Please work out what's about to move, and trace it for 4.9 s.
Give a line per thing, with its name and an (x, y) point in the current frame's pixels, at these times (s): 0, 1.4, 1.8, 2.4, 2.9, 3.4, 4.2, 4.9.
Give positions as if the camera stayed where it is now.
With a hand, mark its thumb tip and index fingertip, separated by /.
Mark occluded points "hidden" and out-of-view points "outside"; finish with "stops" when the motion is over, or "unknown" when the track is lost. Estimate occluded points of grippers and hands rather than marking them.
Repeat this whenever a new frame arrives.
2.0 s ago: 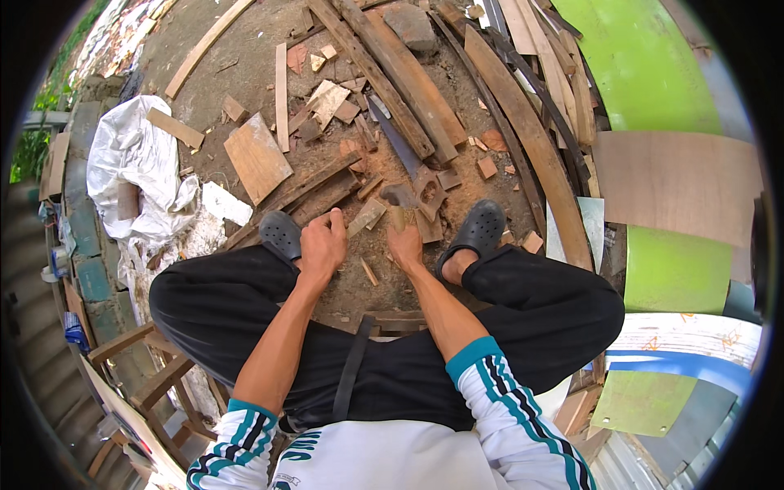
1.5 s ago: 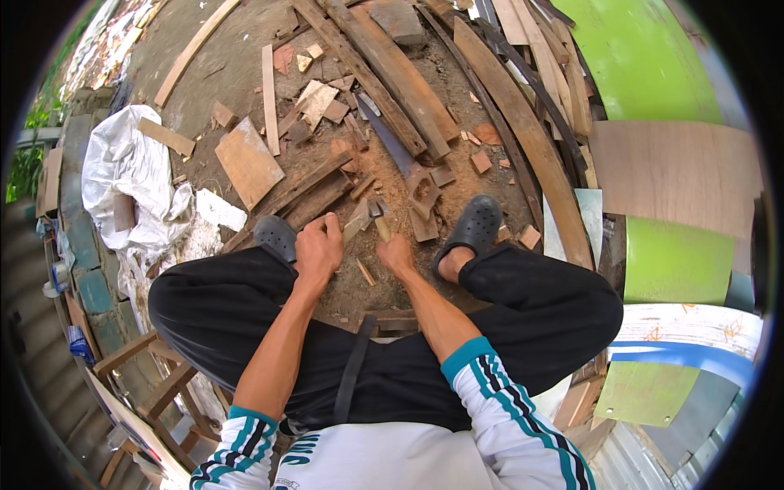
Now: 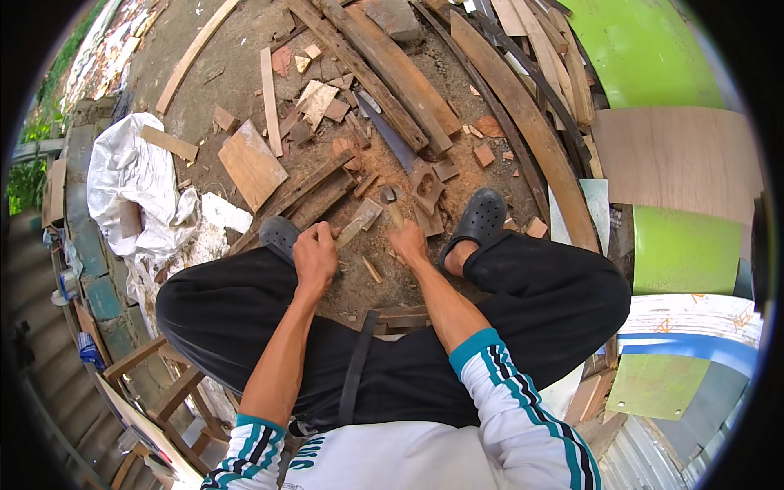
claw hammer with wooden handle: (396, 214) (399, 212) (390, 219) (398, 220) (385, 224) (385, 220) (376, 229) (376, 241)
short pale wooden batten: (349, 230) (353, 224) (352, 227) (350, 229) (349, 236) (348, 238) (341, 248) (338, 243)
left hand: (325, 225)/(334, 233) (335, 209)/(337, 216) (332, 215)/(334, 214) (328, 217)/(330, 214) (330, 228)/(332, 223) (328, 233)/(331, 228) (315, 245)/(315, 233) (310, 233)/(319, 228)
right hand: (391, 230)/(396, 229) (387, 228)/(392, 226) (387, 237)/(391, 235) (387, 232)/(394, 228) (384, 238)/(389, 236) (388, 238)/(393, 235) (375, 245)/(382, 247) (375, 259)/(379, 258)

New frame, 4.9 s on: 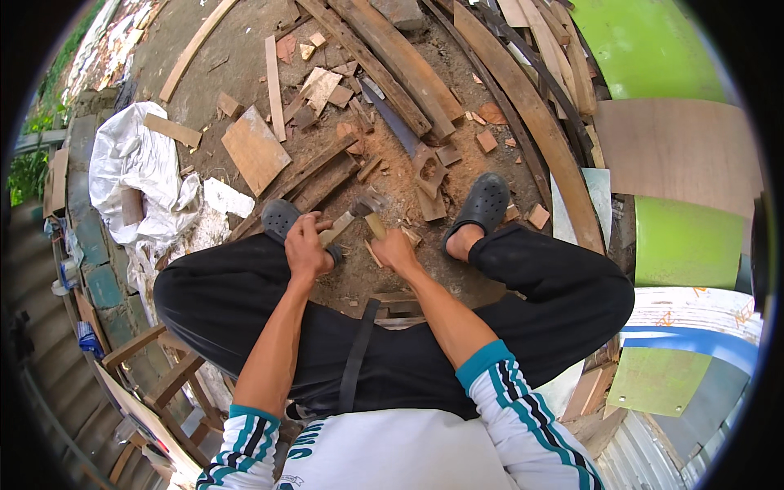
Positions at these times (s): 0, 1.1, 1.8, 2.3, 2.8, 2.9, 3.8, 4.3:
claw hammer with wooden handle: (376, 225) (385, 224) (386, 225) (387, 215) (399, 226) (399, 221) (386, 199) (406, 177)
short pale wooden batten: (338, 227) (342, 225) (340, 224) (344, 222) (346, 221) (343, 221) (350, 223) (367, 206)
left hand: (310, 216)/(319, 212) (312, 216)/(314, 206) (311, 215)/(313, 207) (320, 211)/(318, 203) (327, 199)/(325, 191) (327, 199)/(327, 192) (342, 218)/(347, 222) (349, 214)/(365, 233)
right hand: (375, 243)/(380, 243) (380, 239)/(387, 243) (376, 240)/(382, 239) (390, 234)/(396, 233) (392, 234)/(400, 237) (393, 234)/(398, 237) (369, 211)/(376, 228) (379, 184)/(382, 192)

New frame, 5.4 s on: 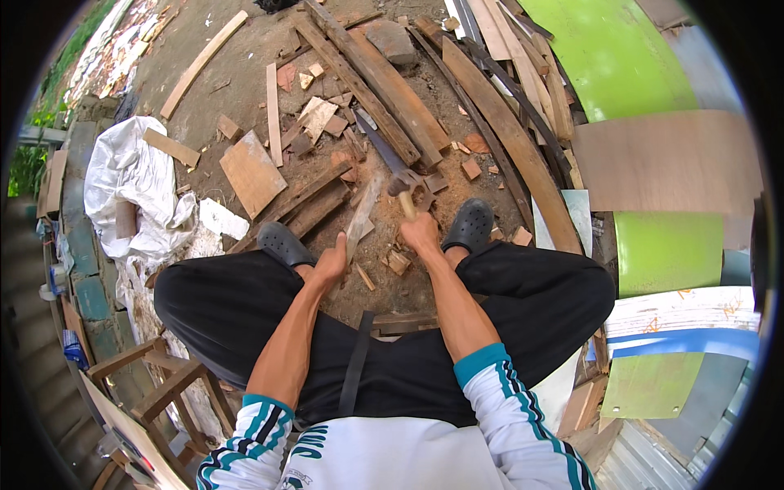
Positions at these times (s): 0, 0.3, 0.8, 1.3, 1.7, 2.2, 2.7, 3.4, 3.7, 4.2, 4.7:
claw hammer with wooden handle: (408, 206) (409, 213) (399, 244) (391, 230) (387, 233) (386, 225) (394, 220) (400, 205) (375, 209) (404, 205) (400, 208)
short pale wooden batten: (360, 220) (354, 220) (356, 241) (352, 248) (356, 243) (355, 240) (364, 224) (366, 215) (345, 224) (313, 226) (326, 223)
left hand: (342, 230)/(350, 264) (339, 235)/(341, 268) (349, 256)/(337, 284) (347, 259)/(335, 289) (351, 251)/(342, 285) (350, 251)/(339, 284) (349, 228)/(371, 248) (348, 206)/(361, 207) (338, 192)/(330, 180) (291, 198)/(295, 211) (299, 212)/(304, 216)
right hand: (400, 220)/(406, 222) (394, 213)/(396, 210) (392, 255)/(396, 264) (386, 244)/(392, 249) (388, 244)/(397, 244) (387, 245)/(396, 247) (381, 229)/(392, 246) (370, 222)/(378, 222) (355, 237)/(361, 232) (386, 213)/(395, 226) (385, 214)/(391, 222)

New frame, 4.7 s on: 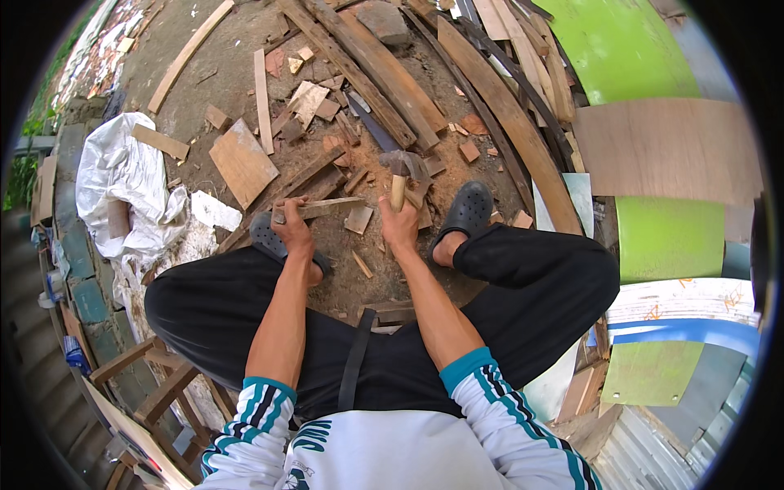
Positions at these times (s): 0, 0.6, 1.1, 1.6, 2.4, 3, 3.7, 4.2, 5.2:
claw hammer with wooden handle: (398, 191) (381, 213) (398, 214) (396, 215) (399, 219) hidden hidden (339, 194) (339, 194)
short pale wooden batten: (321, 208) (332, 214) (334, 224) (326, 223) (318, 210) (341, 214) (334, 205) (321, 218) (302, 213)
left hand: (293, 198)/(298, 202) (306, 215)/(309, 218) (313, 232)/(316, 223) (301, 226)/(303, 223) (242, 204)/(257, 206) (252, 184)/(278, 194) (288, 180)/(298, 182) (280, 180)/(290, 175) (274, 178)/(276, 179)
right hand: (383, 197)/(390, 205) (374, 223)/(381, 226) (392, 227)/(400, 227) (387, 226)/(396, 226) (394, 242)/(404, 240) (401, 217)/(405, 202) (394, 234)/(402, 232) (370, 263)/(383, 263) (355, 251)/(361, 241)

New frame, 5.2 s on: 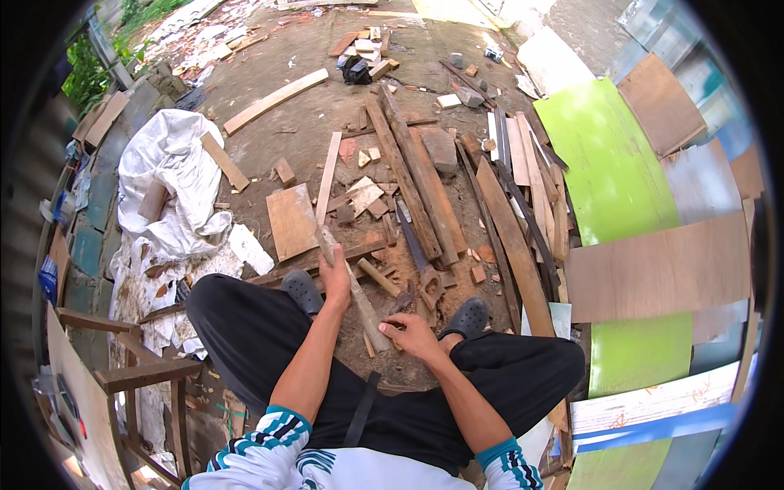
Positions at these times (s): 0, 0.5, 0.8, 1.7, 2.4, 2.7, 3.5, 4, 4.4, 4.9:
short pale wooden batten: (349, 281) (342, 286) (346, 284) (346, 284) (338, 272) (336, 282) (416, 289) (412, 298) (435, 295) (404, 291)
left hand: (336, 245)/(331, 248) (317, 248)/(313, 251) (318, 247)/(312, 251) (308, 247)/(316, 252) (300, 235)/(314, 227) (307, 238)/(317, 237) (384, 240)/(398, 247) (394, 251)/(404, 255) (426, 251)/(435, 256) (386, 241)/(397, 247)
right hand: (386, 322)/(389, 317) (378, 317)/(386, 317) (391, 307)/(397, 313) (386, 325)/(393, 311) (385, 314)/(390, 312) (384, 315)/(385, 320) (450, 339)/(448, 333) (472, 339)/(467, 338) (445, 335)/(437, 331) (435, 311)/(425, 328)

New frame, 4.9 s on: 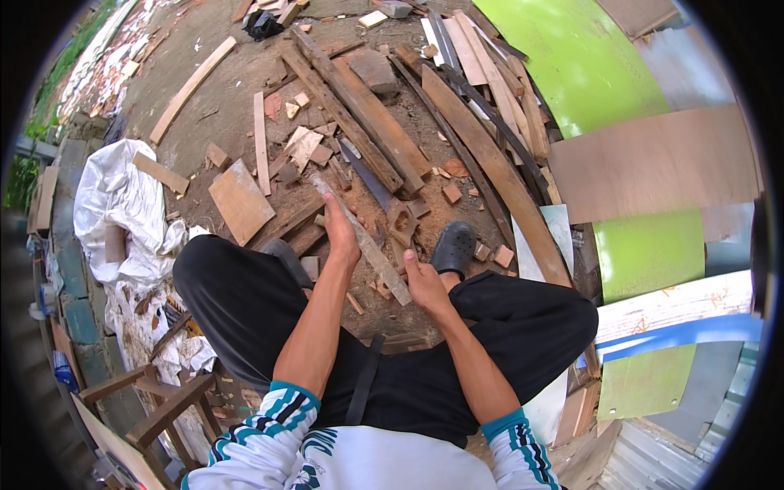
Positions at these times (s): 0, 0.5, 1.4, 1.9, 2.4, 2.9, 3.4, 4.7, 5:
short pale wooden batten: (364, 241) (350, 240) (370, 177) (360, 155) (385, 177) (382, 211) (360, 243) (354, 255) (353, 255)
long thin dark wooden strip: (268, 239) (268, 239) (260, 246) (237, 275) (241, 199) (291, 186) (305, 194) stops
left hand: (326, 193)/(344, 195) (309, 219)/(330, 219) (275, 216)/(272, 241) (245, 245)/(257, 251) (285, 216)/(286, 225) (326, 225)/(332, 230) (330, 232)/(347, 235) (344, 227)/(356, 239) (347, 228)/(357, 238)
right hand: (403, 255)/(399, 275) (364, 239)/(372, 256) (369, 213)/(378, 213) (368, 207)/(383, 187) (394, 229)/(403, 217) (392, 253)/(397, 241) (371, 283)/(377, 267) (366, 283)/(363, 259) (367, 284)/(364, 258)

